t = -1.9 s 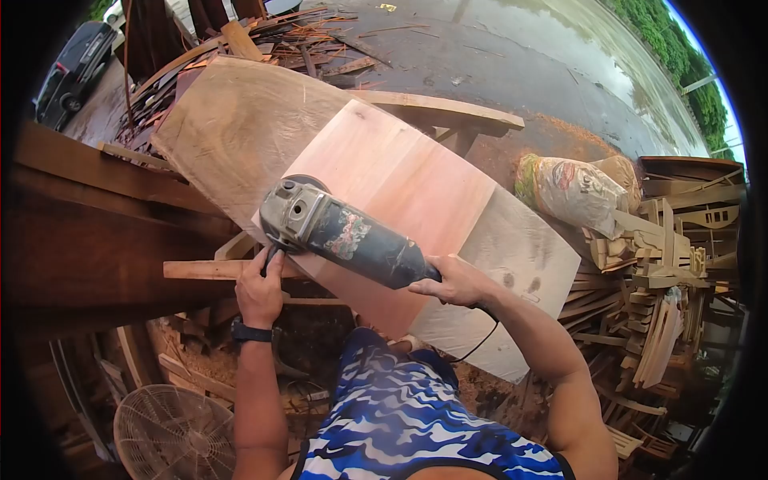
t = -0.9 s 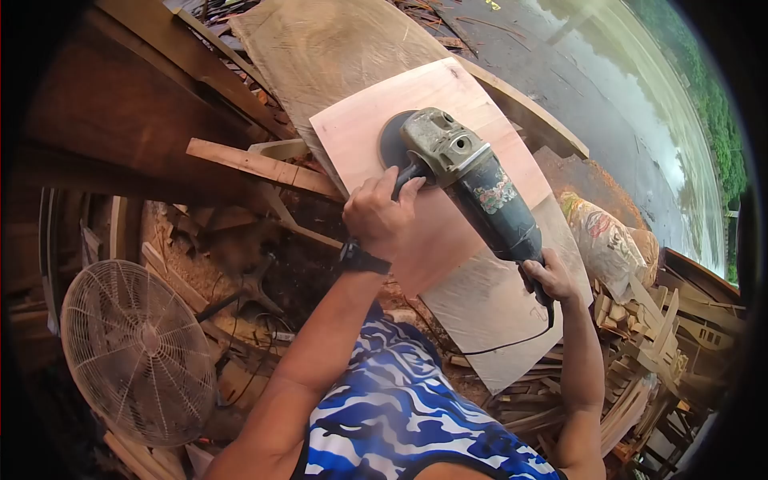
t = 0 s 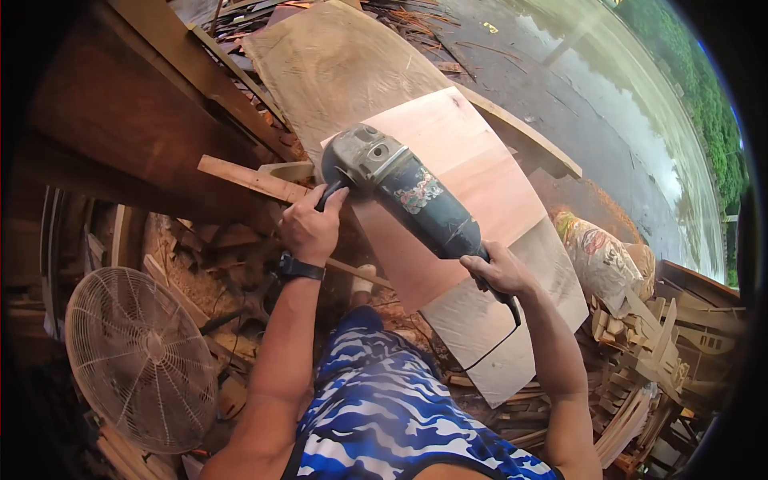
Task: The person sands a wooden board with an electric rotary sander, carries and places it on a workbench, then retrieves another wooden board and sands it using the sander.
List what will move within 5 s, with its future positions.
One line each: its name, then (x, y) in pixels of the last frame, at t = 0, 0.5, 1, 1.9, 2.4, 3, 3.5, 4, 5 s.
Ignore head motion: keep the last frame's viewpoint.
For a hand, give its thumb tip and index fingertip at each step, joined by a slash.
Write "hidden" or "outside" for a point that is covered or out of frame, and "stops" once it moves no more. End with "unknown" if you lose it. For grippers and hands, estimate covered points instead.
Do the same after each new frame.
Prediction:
electric rotary sander: (408, 188) (454, 135) (485, 140) (470, 127) (514, 202) (542, 259) (476, 277) (534, 237) (434, 253)
left hand: (343, 187)/(327, 183) (409, 105)/(395, 103) (449, 106)/(435, 103) (436, 86)/(422, 85) (496, 152)/(481, 144) (515, 219)/(494, 207) (419, 250)/(401, 242) (497, 203)/(473, 198) (368, 244)/(353, 242)
right hand: (460, 257)/(471, 266) (481, 202)/(485, 220) (502, 210)/(499, 226) (478, 187)/(477, 210) (501, 270)/(492, 275) (538, 323)/(532, 337) (497, 345)/(494, 342) (543, 300)/(539, 311) (479, 314)/(479, 308)

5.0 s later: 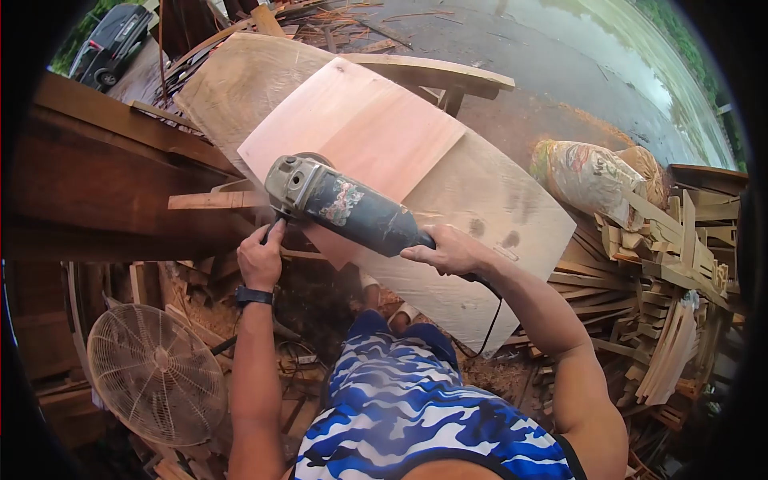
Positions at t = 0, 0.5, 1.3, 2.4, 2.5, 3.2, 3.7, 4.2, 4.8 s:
electric rotary sander: (341, 205) (440, 131) (339, 165) (293, 147) (292, 130) (453, 136) (485, 191) (435, 244) (382, 266)
left hand: (280, 218)/(276, 221) (386, 114)/(369, 121) (285, 186)/(280, 191) (244, 166)/(243, 168) (244, 143)/(243, 147) (403, 105)/(389, 111) (429, 165)/(411, 163) (367, 245)/(352, 237) (312, 257)/(307, 247)
right hand: (404, 251)/(415, 249) (488, 183)/(493, 200) (412, 207)/(432, 212) (352, 187)/(374, 191) (343, 168)/(365, 177) (485, 197)/(484, 218) (519, 251)/(519, 264) (489, 299)/(498, 304) (427, 334)/(433, 325)

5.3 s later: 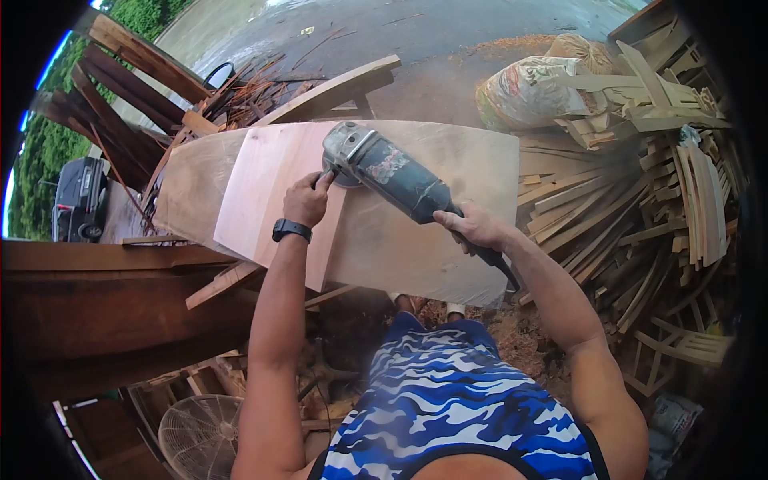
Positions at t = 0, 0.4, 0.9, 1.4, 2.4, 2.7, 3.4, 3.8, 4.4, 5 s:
electric rotary sander: (386, 168) (382, 147) (355, 222) (339, 261) (315, 250) (359, 226) (334, 239) (395, 150) (370, 180) (305, 247)
left hand: (331, 170)/(324, 173) (331, 150)/(323, 154) (310, 248)/(303, 253) (300, 292)/(295, 294) (278, 280)/(277, 283) (315, 255)/(310, 259) (295, 271)/(295, 275) (346, 166)/(341, 177) (326, 208)/(320, 215) (271, 280)/(270, 283)
right hand: (433, 212)/(449, 227) (432, 176)/(450, 196) (429, 240)/(449, 243) (418, 263)/(442, 264) (383, 257)/(408, 256) (438, 239)/(457, 241) (414, 245)/(435, 245) (466, 169)/(476, 182) (447, 188)/(461, 196) (375, 256)/(399, 252)

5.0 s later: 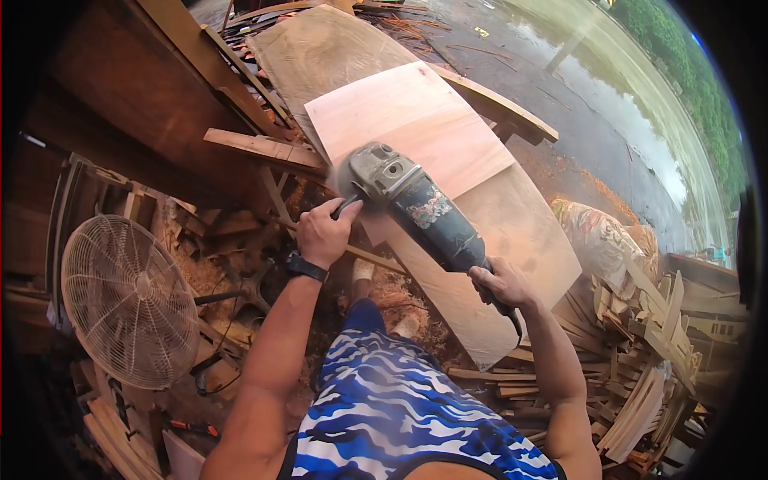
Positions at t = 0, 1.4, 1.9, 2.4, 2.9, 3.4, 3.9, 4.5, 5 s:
electric rotary sander: (419, 205) (491, 140) (437, 153) (402, 143) (507, 167) (515, 209) (463, 242) (422, 251) (391, 203)
left hand: (357, 198)/(344, 197) (458, 106)/(444, 110) (388, 146)/(371, 135) (362, 133)/(350, 124) (463, 132)/(457, 124) (473, 172)/(465, 160) (409, 216)/(395, 204) (348, 234)/(346, 231) (320, 194)/(318, 190)
right hand: (469, 267)/(480, 279) (510, 198)/(501, 220) (461, 218)/(460, 234) (425, 198)/(425, 219) (508, 222)/(498, 243) (525, 274)/(510, 290) (481, 312)/(479, 328) (453, 323)/(459, 332) (429, 270)/(436, 284)

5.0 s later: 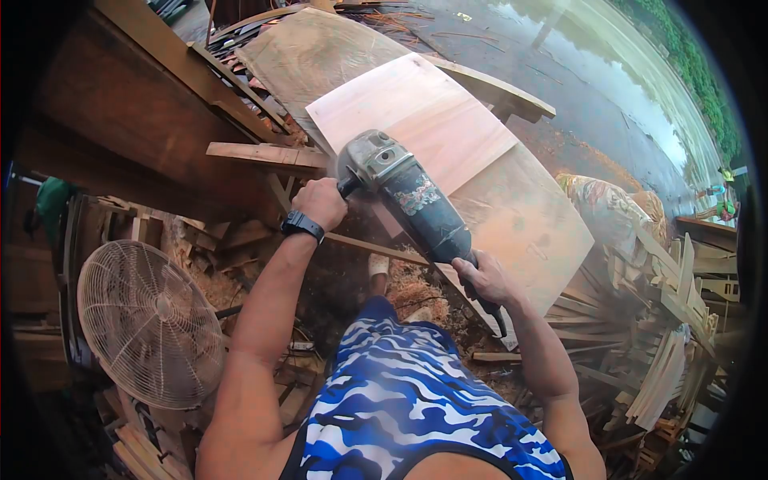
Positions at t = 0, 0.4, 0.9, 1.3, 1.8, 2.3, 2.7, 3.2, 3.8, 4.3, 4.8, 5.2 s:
electric rotary sander: (409, 194) (372, 129) (446, 98) (472, 184) (355, 299) (323, 329) (315, 305) (324, 266) (323, 269) (322, 274) (326, 269) (330, 268)
pinkish square wooden board: (410, 134) (410, 134) (410, 134) (410, 134) (410, 134) (410, 134) (411, 123) (492, 93) (454, 144) (421, 156) (420, 149) (423, 140)
left hand: (337, 193)/(333, 190) (314, 134)/(310, 131) (408, 91)/(390, 86) (430, 167)/(419, 166) (320, 330)/(313, 330) (302, 371)/(295, 378) (295, 346)/(284, 360) (293, 304)/(282, 309) (297, 301)/(285, 315) (294, 307)/(284, 318) (303, 302)/(290, 306) (304, 300)/(287, 309)
right hand: (455, 256)/(461, 269) (408, 196)/(420, 194) (455, 171)/(462, 170) (488, 275)/(491, 268) (437, 343)/(422, 323) (396, 240)/(390, 212) (385, 195)/(381, 165) (560, 99)/(562, 93) (519, 182)/(511, 171) (497, 163)/(487, 154) (490, 157)/(499, 158) (421, 189)/(464, 175)

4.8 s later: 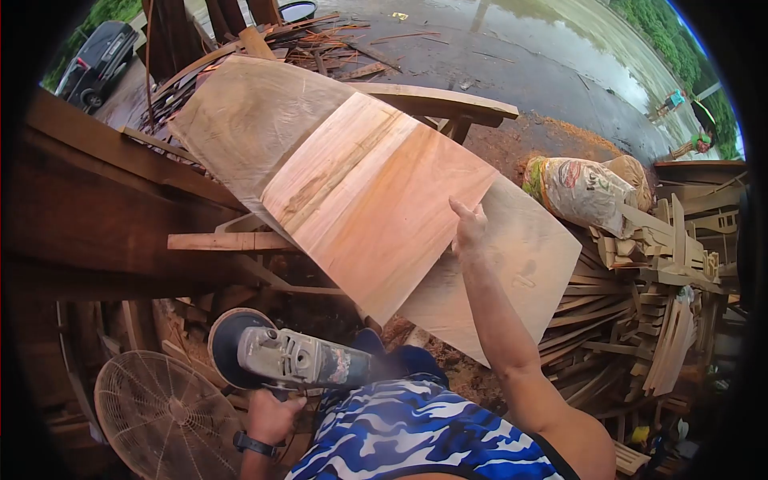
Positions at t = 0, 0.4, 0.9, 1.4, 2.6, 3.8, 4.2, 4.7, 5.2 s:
electric rotary sander: (314, 362) (318, 358) (330, 360) (349, 368) (346, 363) (365, 365) (409, 348) (416, 298) (345, 242)
pinkish square wooden board: (379, 198) (377, 198) (372, 190) (372, 191) (369, 185) (364, 180) stops
left hand: (302, 400)/(293, 404) (303, 396)/(291, 406) (309, 395)/(299, 406) (327, 403)/(319, 401) (334, 400)/(322, 400) (354, 405)/(338, 397) (383, 386)/(363, 371) (360, 309)/(350, 302) (291, 252)/(279, 242)
right hand: (456, 197)/(466, 189) (388, 255)/(431, 227) (410, 206)/(443, 192) (446, 201)/(451, 204) (427, 194)/(461, 178) (416, 389)/(407, 364) (432, 401)/(421, 380) (462, 368)/(469, 355) (396, 314)/(406, 303)

